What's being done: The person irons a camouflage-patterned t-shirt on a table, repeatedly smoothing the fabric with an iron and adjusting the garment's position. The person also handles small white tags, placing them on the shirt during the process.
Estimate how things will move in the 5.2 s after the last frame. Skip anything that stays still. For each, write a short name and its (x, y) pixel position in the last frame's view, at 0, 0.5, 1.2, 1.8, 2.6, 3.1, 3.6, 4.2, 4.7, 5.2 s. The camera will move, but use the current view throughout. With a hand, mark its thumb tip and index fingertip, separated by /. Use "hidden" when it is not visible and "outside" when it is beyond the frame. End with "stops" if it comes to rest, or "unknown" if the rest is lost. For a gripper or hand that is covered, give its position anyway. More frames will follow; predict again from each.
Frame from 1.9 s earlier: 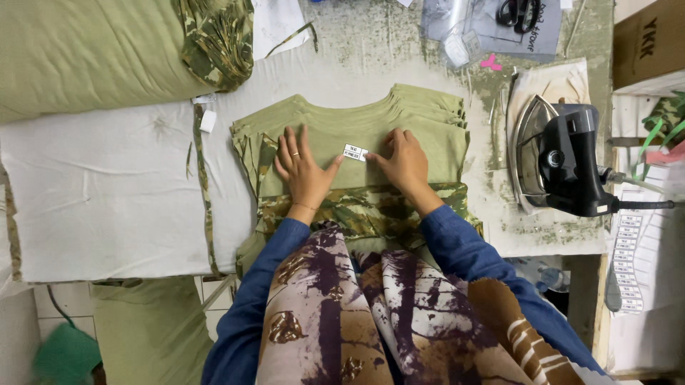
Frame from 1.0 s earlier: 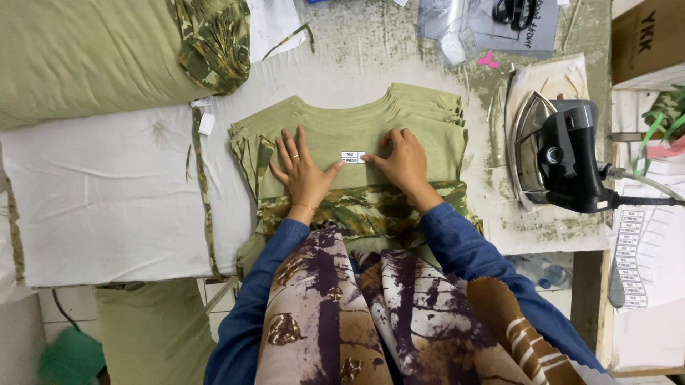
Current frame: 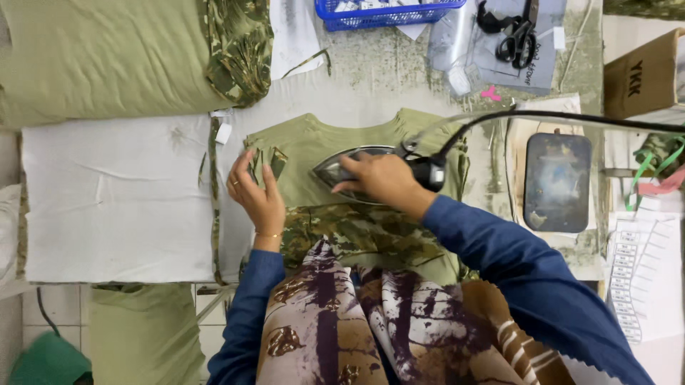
black steam iron: (375, 174) (549, 171) (572, 183) (572, 183) (572, 183) (572, 183) (572, 183) (572, 183) (572, 183) (519, 166)
small white tag: hidden hidden hidden hidden hidden (489, 68) (366, 183) (363, 172) stops
olive green shirt panel: hidden (363, 241) (369, 214) (362, 182) stops
left hand: (266, 166)/(252, 154) (360, 244)/(356, 232) (327, 217)/(325, 204) (296, 141)/(284, 135) (342, 168)/(331, 139) (347, 171)/(339, 152) (362, 187)/(351, 185) (352, 177)/(319, 143) (346, 172)/(326, 144) (279, 157)/(270, 136)
right hand: (340, 192)/(342, 162) (537, 130)/(567, 132) (429, 195)/(428, 184) (430, 135)/(439, 135) (483, 80)/(477, 79) (480, 64)/(491, 62) (367, 184)/(368, 174) (375, 173)/(394, 167) (399, 168)/(418, 151) (504, 135)/(525, 140)

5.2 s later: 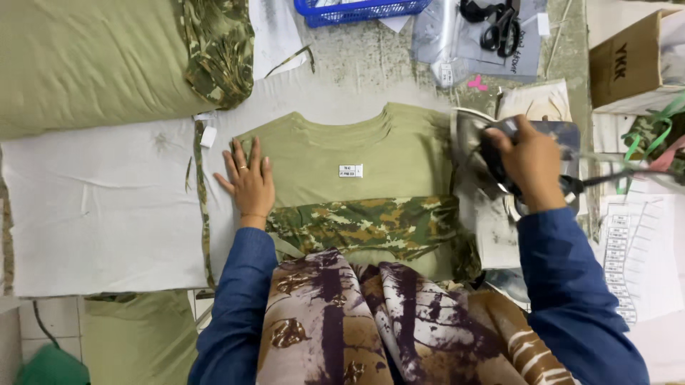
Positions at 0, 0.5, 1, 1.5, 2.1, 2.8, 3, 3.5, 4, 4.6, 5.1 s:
black steam iron: (505, 158) (370, 165) (547, 170) (559, 173) stops
small white tag: hidden hidden hidden hidden hidden hidden hidden (460, 62) (362, 173) (353, 173) (351, 172)
olive green shirt panel: hidden hidden hidden (351, 238) (355, 238) (355, 174) (349, 184) stops
left hand: (265, 160)/(256, 139) (252, 161)/(243, 143) (253, 162)/(243, 142) (344, 231)/(343, 219) (294, 239)/(304, 226) (327, 188)/(330, 162) (298, 154)/(298, 135) (281, 139)/(279, 141) (300, 155)/(276, 135) (342, 179)/(304, 142) (330, 171)/(311, 143)
right hand: (489, 128)/(511, 132) (339, 175)/(354, 144) (561, 127)/(583, 143) (355, 247)/(365, 234) (425, 233)/(416, 218) (395, 168)/(405, 137) (451, 68)/(454, 69) (452, 72)/(462, 45) (370, 170)/(380, 160) (363, 172)/(380, 163) (397, 165)/(410, 151)

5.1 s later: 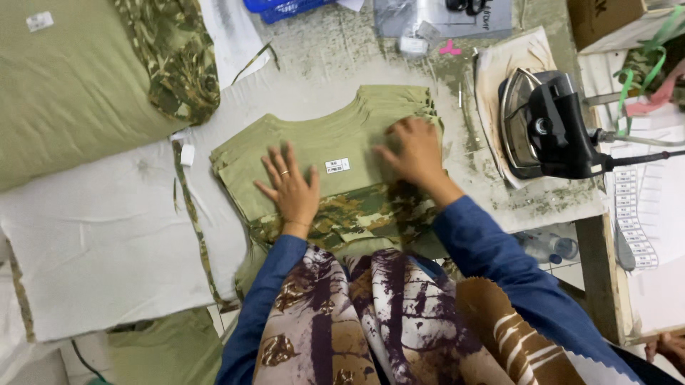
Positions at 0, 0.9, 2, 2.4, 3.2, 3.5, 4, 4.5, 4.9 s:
black steam iron: (549, 125) (327, 170) (543, 130) stops
olive green shirt panel: hidden hidden (345, 233) (353, 227) (331, 183) (329, 179) stops
left hand: (312, 169)/(287, 144) (232, 177)/(220, 158) (349, 228)/(341, 216) (297, 234)/(292, 231) (265, 147)/(263, 146) (303, 172)/(298, 150) (290, 170)/(266, 146) (290, 191)/(273, 173) (290, 190)/(273, 173)
right hand: (378, 151)/(389, 134) (296, 193)/(293, 163) (351, 201)/(357, 208) (416, 201)/(413, 195) (389, 122)/(390, 115) (383, 156)/(376, 132) (412, 55)/(407, 38) (411, 62)/(413, 46) (422, 36)/(418, 31)

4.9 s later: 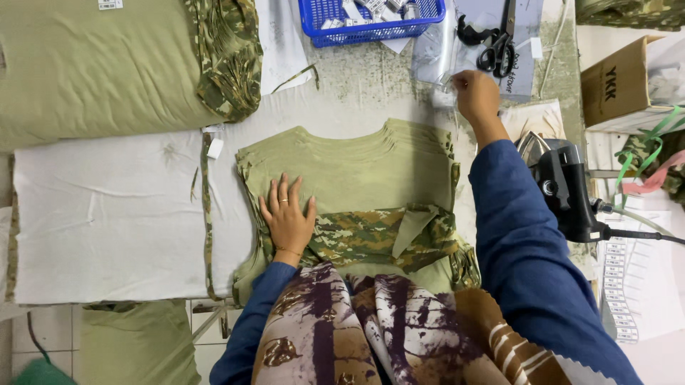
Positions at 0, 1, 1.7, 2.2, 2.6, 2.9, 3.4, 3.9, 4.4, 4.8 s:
black steam iron: (563, 190) (563, 190) (563, 190) (563, 190) (555, 184) (501, 175) (394, 182) (551, 186) (557, 194) (557, 194)
small white tag: (449, 86) (355, 190) (356, 187) (355, 187) (356, 185) (356, 185) (356, 185) (356, 185) hidden hidden
olive green shirt panel: hidden hidden hidden hidden hidden hidden hidden (356, 248) (361, 205) (360, 199)
left hand: (313, 199)/(300, 180) (352, 194)/(343, 192) (342, 190)/(310, 161) (342, 187)/(316, 161) (291, 173)/(274, 152) (287, 174)/(269, 155) (266, 186)/(249, 168) (359, 242)/(359, 225) (295, 186)/(295, 181) (302, 168)/(300, 166)
right hand: (459, 84)/(455, 80) (358, 188)/(362, 182) (367, 188)/(381, 180) (364, 188)/(381, 181) (549, 139)/(580, 134) (478, 160)/(489, 137) (365, 191)/(366, 161) (526, 158)/(577, 134) (426, 170)/(429, 154) (411, 161)/(416, 154)

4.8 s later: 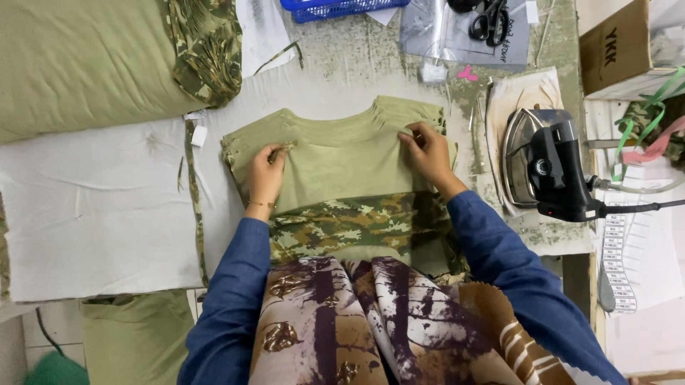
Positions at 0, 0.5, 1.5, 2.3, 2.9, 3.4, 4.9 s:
small white tag: hidden hidden (362, 146) (349, 170) (342, 170) stops
left hand: (285, 150)/(283, 149) (288, 137)/(277, 124) (351, 181)/(345, 152) (334, 179)/(301, 154) (330, 176)/(290, 147) (280, 160)/(260, 140) (284, 174)/(260, 151)
right hand: (398, 137)/(404, 130) (385, 149)/(386, 137) (370, 146)/(365, 140) (357, 173)/(371, 160) (352, 173)/(369, 163) (527, 115)/(566, 107) (503, 138)/(518, 132)

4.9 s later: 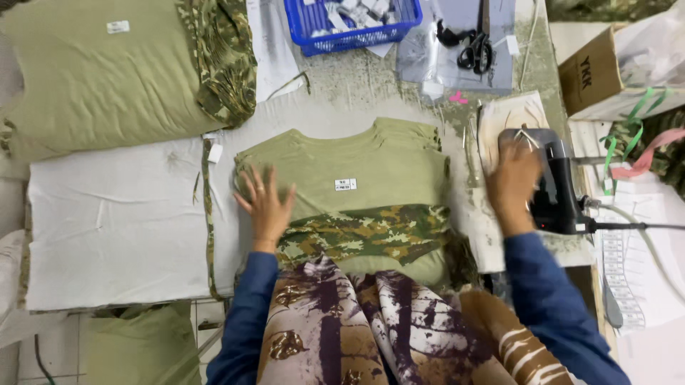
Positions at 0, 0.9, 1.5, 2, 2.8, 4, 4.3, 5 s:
small white tag: hidden hidden hidden (438, 80) (453, 72) (349, 180) stops
left hand: (295, 184)/(273, 165) (273, 166)/(272, 160) (322, 184)/(312, 160) (300, 171)/(283, 150) (299, 172)/(282, 151) (336, 179)/(303, 154) (341, 186)/(303, 153) (285, 173)/(264, 153)
right hand: (495, 150)/(508, 144) (419, 148)/(422, 152) (410, 143)/(423, 116) (449, 80)/(438, 76) (454, 64)/(455, 63) (361, 177)/(379, 166) (362, 181)/(380, 170) (546, 143)/(574, 137)

